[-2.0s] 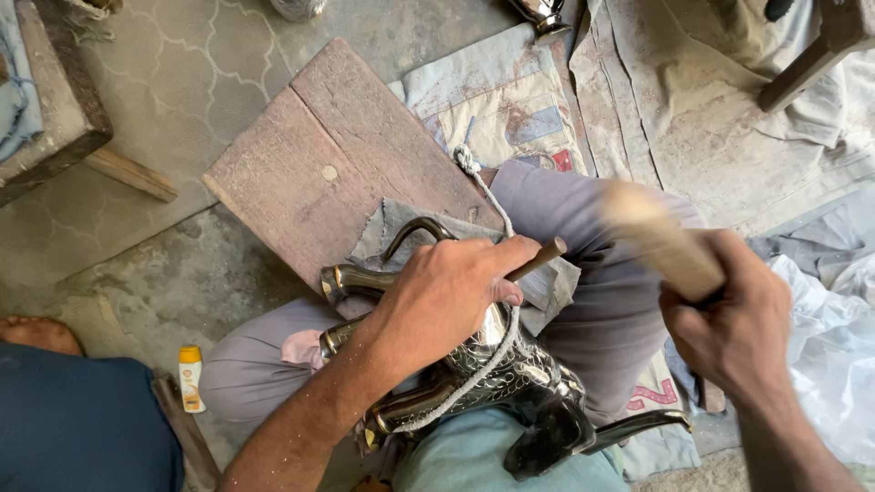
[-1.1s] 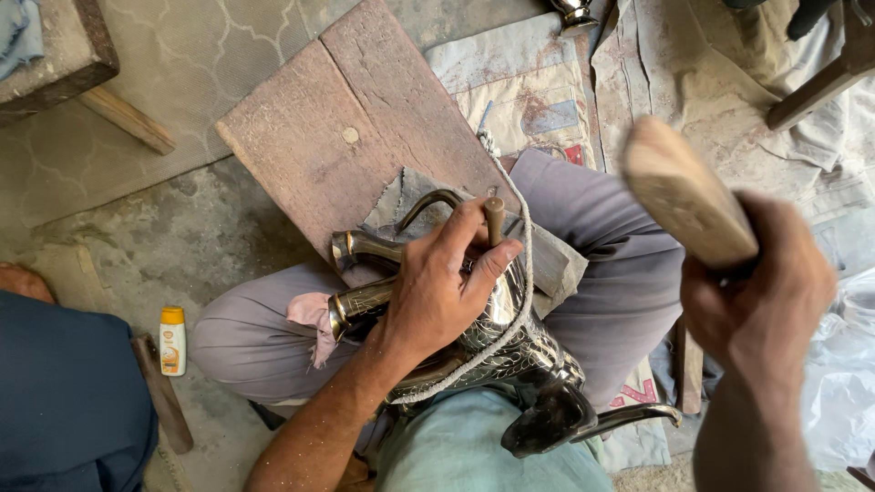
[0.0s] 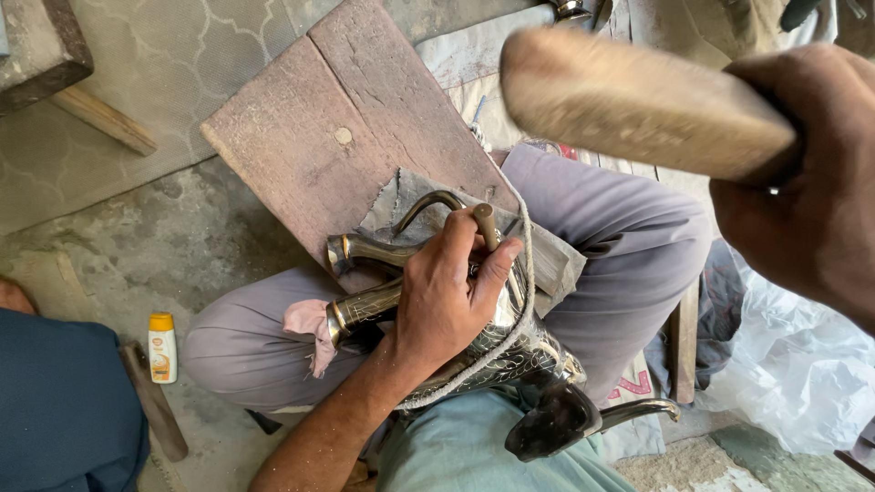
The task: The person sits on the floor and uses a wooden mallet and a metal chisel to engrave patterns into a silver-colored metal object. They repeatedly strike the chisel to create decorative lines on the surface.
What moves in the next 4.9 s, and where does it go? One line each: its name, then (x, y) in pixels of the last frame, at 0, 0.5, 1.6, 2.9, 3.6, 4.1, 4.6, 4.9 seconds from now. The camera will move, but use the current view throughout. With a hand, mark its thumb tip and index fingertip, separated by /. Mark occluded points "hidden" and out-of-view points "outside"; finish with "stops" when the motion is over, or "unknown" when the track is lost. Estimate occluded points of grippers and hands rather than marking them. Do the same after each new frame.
wooden mallet stick: (663, 109) (733, 85) (701, 227) (735, 258) (711, 274) (768, 278) (737, 292) (679, 269)
metal chisel: (487, 230) (525, 224) (554, 259) (559, 284) (559, 292) (560, 293) (556, 288) (554, 285)
left hand: (515, 248)/(488, 240) (533, 264)/(516, 227) (542, 281)/(546, 249) (538, 306)/(553, 273) (532, 307)/(566, 275) (535, 314)/(563, 281) (530, 305)/(569, 273) (528, 298)/(561, 270)
right hand: (705, 154)/(729, 96) (709, 187)/(721, 118) (672, 292)/(689, 260) (666, 308)/(689, 286) (669, 303)/(685, 282) (672, 309)/(682, 299) (679, 307)/(705, 293) (682, 301)/(694, 271)

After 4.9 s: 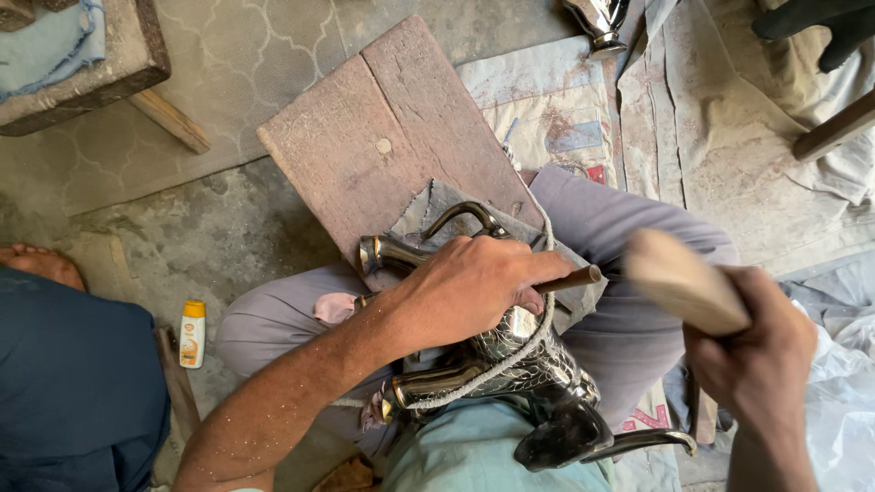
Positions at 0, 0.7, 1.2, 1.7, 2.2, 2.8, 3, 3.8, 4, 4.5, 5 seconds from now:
wooden mallet stick: (690, 284) (764, 249) (709, 237) (683, 250) (767, 214) (697, 215) (690, 221) (613, 218) (598, 217) (648, 180) (562, 208)
metal chisel: (563, 282) (555, 277) (547, 269) (540, 274) (531, 268) (538, 266) (526, 267) (516, 265) (507, 264) (451, 270) (459, 270)
left hand: (537, 294)/(571, 267) (529, 293)/(553, 264) (521, 278)/(553, 257) (515, 287)/(552, 260) (521, 287)/(529, 256) (523, 292)/(528, 260) (523, 293)/(533, 253) (517, 293)/(517, 256) (514, 290)/(505, 248) (475, 284)/(454, 261) (474, 286)/(460, 265)
right hand: (692, 316)/(705, 286) (673, 288)/(683, 276) (680, 283)/(696, 254) (696, 278)/(718, 247) (680, 280)/(688, 253) (671, 252)/(686, 225) (667, 252)/(679, 223) (666, 232)/(661, 180) (667, 228)/(650, 187) (658, 242)/(696, 197) (632, 238)/(642, 192)

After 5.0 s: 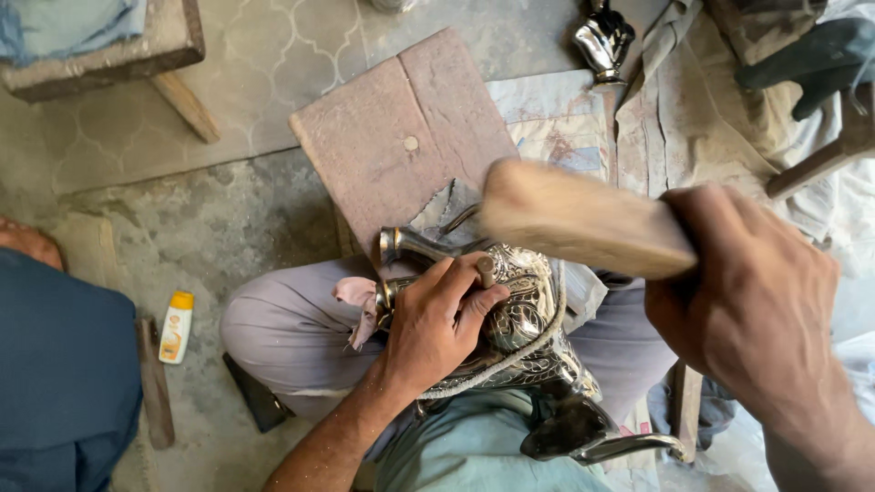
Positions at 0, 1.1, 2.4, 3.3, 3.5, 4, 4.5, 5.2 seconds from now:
wooden mallet stick: (595, 221) (686, 336) (634, 206) (703, 327) (682, 328) (657, 345) (676, 318) (693, 311)
metal chisel: (485, 275) (613, 287) (537, 243) (596, 278) (600, 288) (595, 313) (596, 291) (592, 280)
left hand: (500, 291)/(486, 270) (589, 307)/(631, 278) (558, 264)/(538, 240) (579, 304)/(619, 266) (573, 306)/(623, 277) (570, 304)/(610, 305) (559, 284)/(602, 283) (560, 290)/(604, 267)
right hand: (659, 253)/(672, 211) (613, 364)/(639, 353) (702, 207)/(688, 176) (633, 355)/(666, 338) (616, 363)/(644, 351) (599, 348)/(633, 336) (610, 345)/(639, 325) (610, 342)/(641, 318)

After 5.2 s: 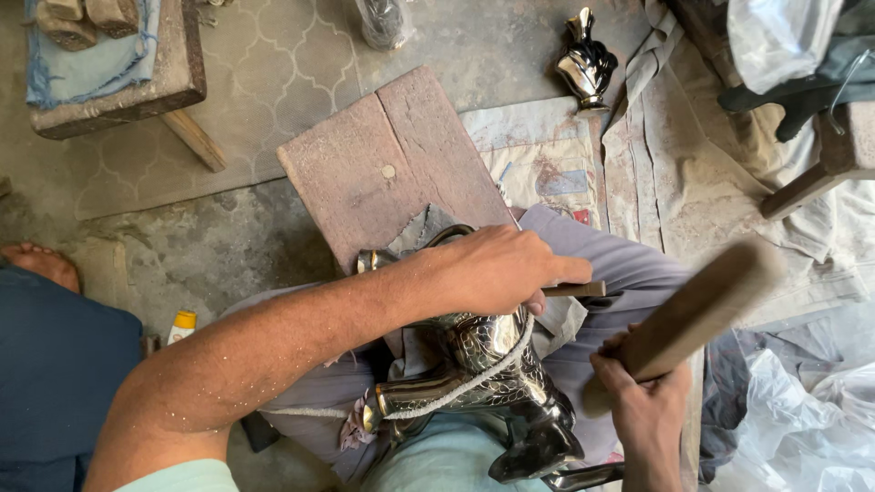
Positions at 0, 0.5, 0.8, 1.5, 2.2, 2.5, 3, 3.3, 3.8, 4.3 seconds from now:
wooden mallet stick: (686, 321) (618, 308) (692, 317) (620, 305) (629, 285) (626, 277) (630, 280) (598, 288) (640, 272) (646, 257)
metal chisel: (570, 290) (563, 298) (562, 286) (553, 280) (550, 277) (550, 278) (551, 273) (540, 275) (545, 267) (547, 269)
left hand: (538, 301)/(582, 277) (528, 291)/(586, 287) (530, 293)/(578, 274) (533, 291)/(562, 268) (536, 298)/(560, 265) (532, 293)/(557, 264) (522, 283)/(558, 260) (512, 285)/(548, 268) (527, 285)/(554, 253) (527, 286)/(557, 253)
right hand: (602, 357)/(635, 331) (607, 355)/(630, 323) (607, 351)/(632, 328) (606, 356)/(628, 324) (624, 341)/(651, 309) (627, 338)/(642, 300) (635, 336)/(653, 301) (631, 343)/(641, 308) (635, 327)/(652, 292) (637, 321)/(656, 295)

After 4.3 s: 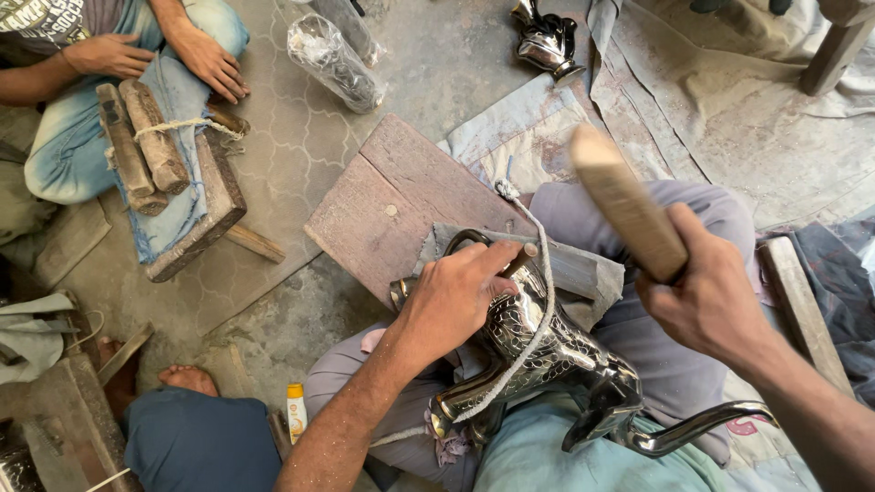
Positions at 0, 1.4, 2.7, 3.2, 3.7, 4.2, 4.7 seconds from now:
wooden mallet stick: (632, 208) (624, 214) (575, 242) (556, 263) (590, 265) (751, 248) (777, 214)
metal chisel: (517, 260) (519, 269) (513, 283) (512, 287) (512, 290) (332, 423) (479, 431)
engraved silver elephant statue: (530, 339) (530, 339) (530, 339) (530, 339) (530, 339) (530, 339) (568, 255)
left hand: (507, 281)/(518, 243) (502, 288)/(517, 256) (509, 299)/(511, 266) (506, 305)/(510, 272) (501, 303)/(509, 279) (359, 414)/(346, 416) (480, 439)/(459, 418)
right hand: (645, 275)/(660, 241) (626, 282)/(638, 247) (618, 294)/(621, 255) (625, 299)/(620, 250) (614, 294)/(620, 248) (712, 249)/(730, 235) (723, 234)/(742, 218)

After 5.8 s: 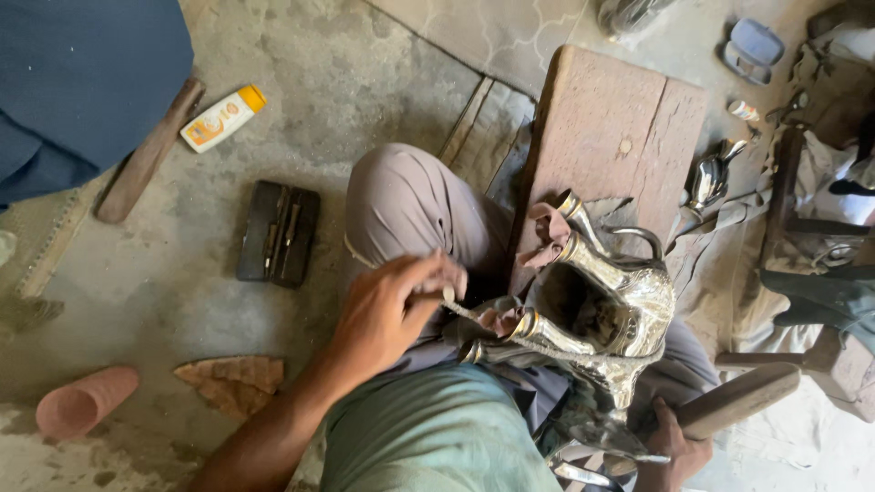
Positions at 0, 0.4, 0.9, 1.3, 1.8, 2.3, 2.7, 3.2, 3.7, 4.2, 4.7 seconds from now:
wooden mallet stick: (725, 406) (718, 420) (715, 418) (717, 420) (718, 412) (716, 412) (711, 407) (699, 401) (692, 393) (671, 385) (767, 336)
metal chisel: (432, 295) (535, 209) (525, 191) (530, 206) (530, 202) (536, 208) (524, 216) (529, 195) (484, 160) (598, 214) (649, 247)
engraved silver elephant statue: (626, 328) (608, 351) (599, 352) (603, 348) (607, 341) (614, 330) (613, 327) (627, 313) stops
left hand: (439, 298)/(452, 274) (533, 221)/(549, 215) (538, 206)/(528, 200) (543, 212)/(531, 198) (540, 214)/(531, 195) (556, 201)/(547, 187) (541, 225)/(533, 206) (532, 183)/(536, 181) (504, 166)/(493, 173) (616, 244)/(602, 217) (653, 273)/(655, 237)
right hand: (661, 398)/(671, 400) (655, 413)/(670, 416) (655, 413)/(677, 418) (660, 414)/(681, 419) (664, 410)/(678, 419) (660, 408)/(672, 419) (657, 407)/(669, 418) (655, 394)/(665, 405) (650, 390)/(661, 401) (640, 387)/(655, 397) (748, 373)/(801, 355)

